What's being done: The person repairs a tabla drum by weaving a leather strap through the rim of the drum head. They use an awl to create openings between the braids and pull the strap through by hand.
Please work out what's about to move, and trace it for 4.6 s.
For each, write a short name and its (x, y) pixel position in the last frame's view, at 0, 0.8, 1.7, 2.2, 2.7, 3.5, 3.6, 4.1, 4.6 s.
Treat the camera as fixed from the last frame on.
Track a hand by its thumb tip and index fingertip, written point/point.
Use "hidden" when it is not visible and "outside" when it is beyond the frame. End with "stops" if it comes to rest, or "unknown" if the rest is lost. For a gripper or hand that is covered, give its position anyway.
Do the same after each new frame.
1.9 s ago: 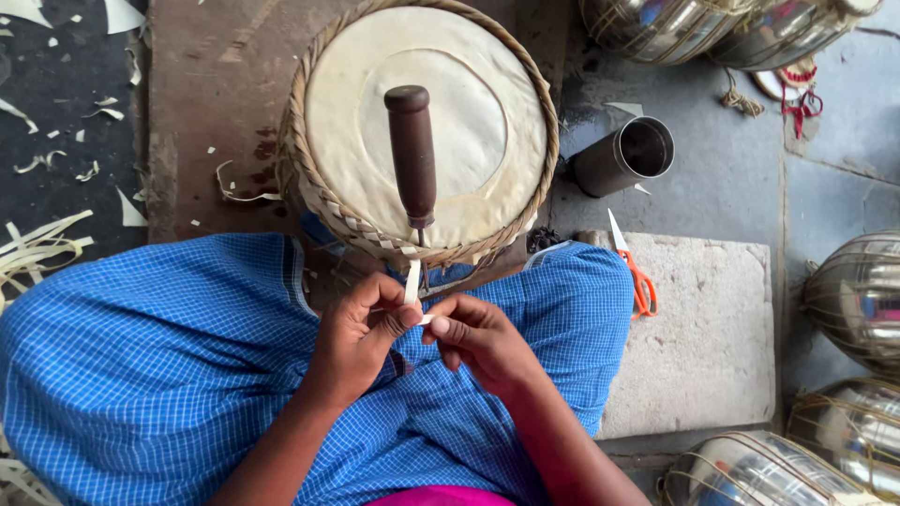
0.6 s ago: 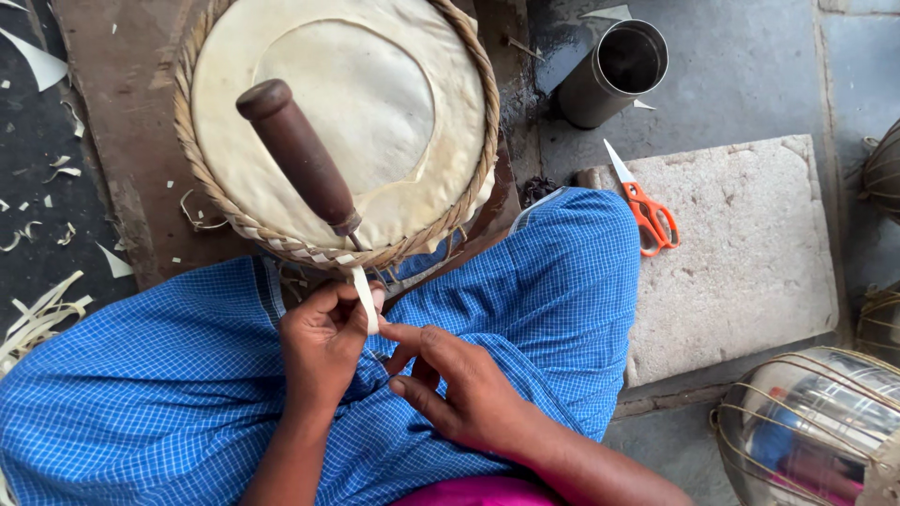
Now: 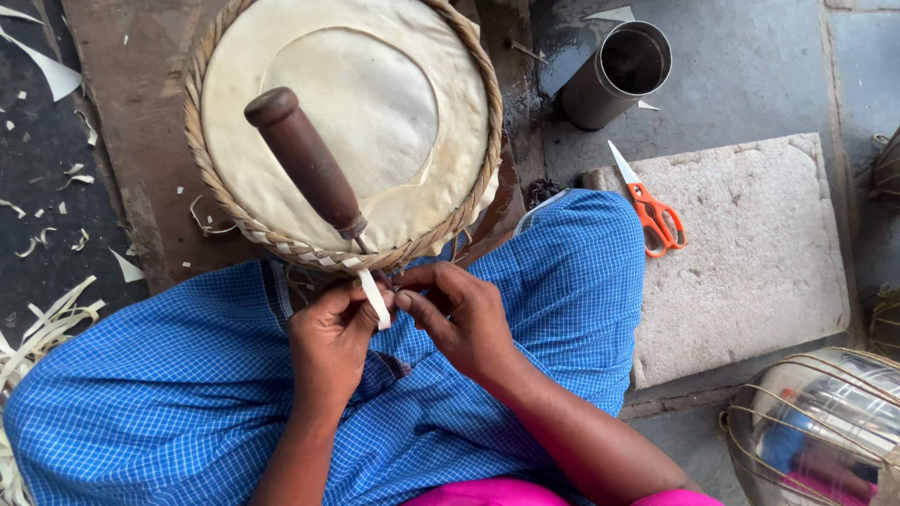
wooden-handled awl: (309, 164) (295, 129) (453, 389) (453, 389) (453, 389) (453, 389) (453, 389) (438, 394) (467, 239)
cream leather strap: (375, 298) (375, 298) (374, 255) (374, 226) (401, 175) (403, 207) (411, 190) (459, 201) (459, 201)
left hand: (385, 297)/(386, 286) (382, 271)/(387, 231) (385, 252)/(381, 236) (404, 263)/(366, 228) (407, 261)/(374, 233) (423, 259)/(392, 236) (437, 265)/(406, 235) (424, 274)/(404, 255) (420, 289)/(401, 269)
right hand: (404, 298)/(404, 280) (305, 172)/(327, 84) (453, 295)/(444, 265) (394, 243)/(415, 229) (417, 177)/(430, 182) (444, 183)/(445, 173) (490, 137)/(483, 122) (489, 398)/(480, 375) (556, 324)/(549, 242)

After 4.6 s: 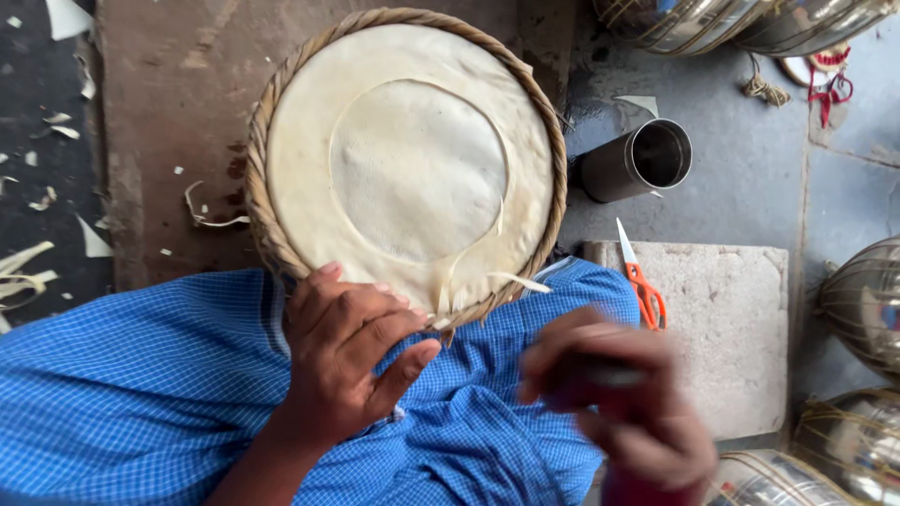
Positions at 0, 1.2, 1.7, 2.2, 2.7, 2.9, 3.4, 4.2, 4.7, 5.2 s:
wooden-handled awl: (591, 382) (548, 308) (613, 366) (577, 284) (594, 409) (575, 422) (565, 405) (508, 409) (526, 421) (541, 434)
cream leather strap: hidden hidden hidden hidden hidden hidden hidden hidden (462, 296) (482, 312)
left hand: (439, 345)/(422, 320) (469, 347)/(461, 310) (472, 350)/(465, 312) (473, 356)/(466, 322) (479, 355)/(471, 325) (478, 355)/(470, 326) (482, 349)/(470, 318) (479, 333)/(468, 297) (468, 262)/(463, 250) (466, 310)/(457, 302)
right hand: (579, 418)/(591, 339) (744, 384)/(725, 342) (701, 427)/(621, 365) (672, 343)/(588, 333) outside/(632, 429) (626, 497)/(595, 436) (596, 469)/(566, 388) (543, 436)/(522, 379) (539, 392)/(517, 349) (497, 327)/(487, 326)

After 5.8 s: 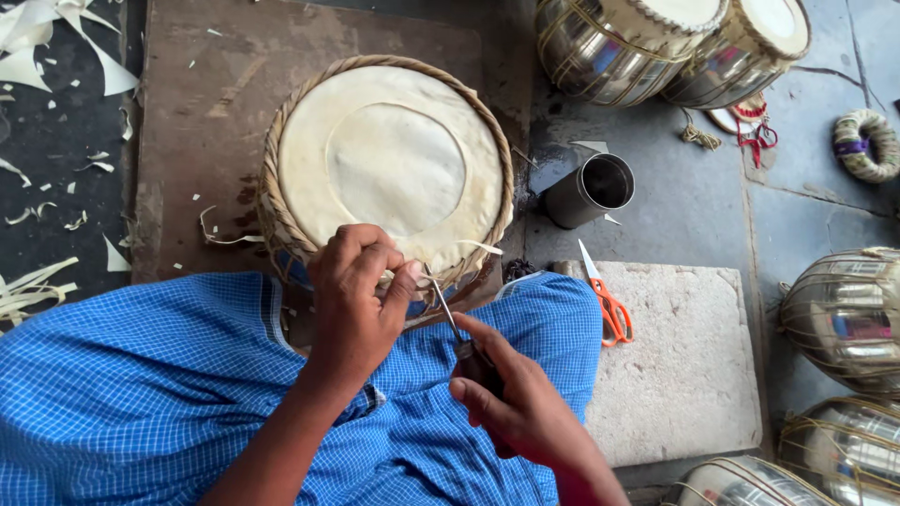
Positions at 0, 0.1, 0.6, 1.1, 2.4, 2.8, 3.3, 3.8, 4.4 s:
wooden-handled awl: (474, 365) (469, 364) (474, 365) (489, 368) (428, 471) (494, 496) (616, 273) (547, 265) (509, 275)
cream leather strap: (419, 278) (416, 276) (390, 259) (403, 255) (409, 298) (427, 319) stops
left hand: (419, 267)/(401, 267) (416, 266)/(399, 267) (423, 262)/(405, 257) (441, 274)/(421, 271) (414, 311)/(408, 288) (413, 315)/(406, 289) (430, 333)/(414, 295) (430, 329)/(418, 302) (431, 324)/(419, 296)
right hand: (457, 386)/(462, 321) (454, 389)/(458, 324) (473, 383)/(476, 323) (522, 388)/(520, 324) (482, 334)/(484, 335) outside/(498, 485) (806, 323)/(728, 246) (652, 299)/(605, 257) (573, 331)/(558, 279)

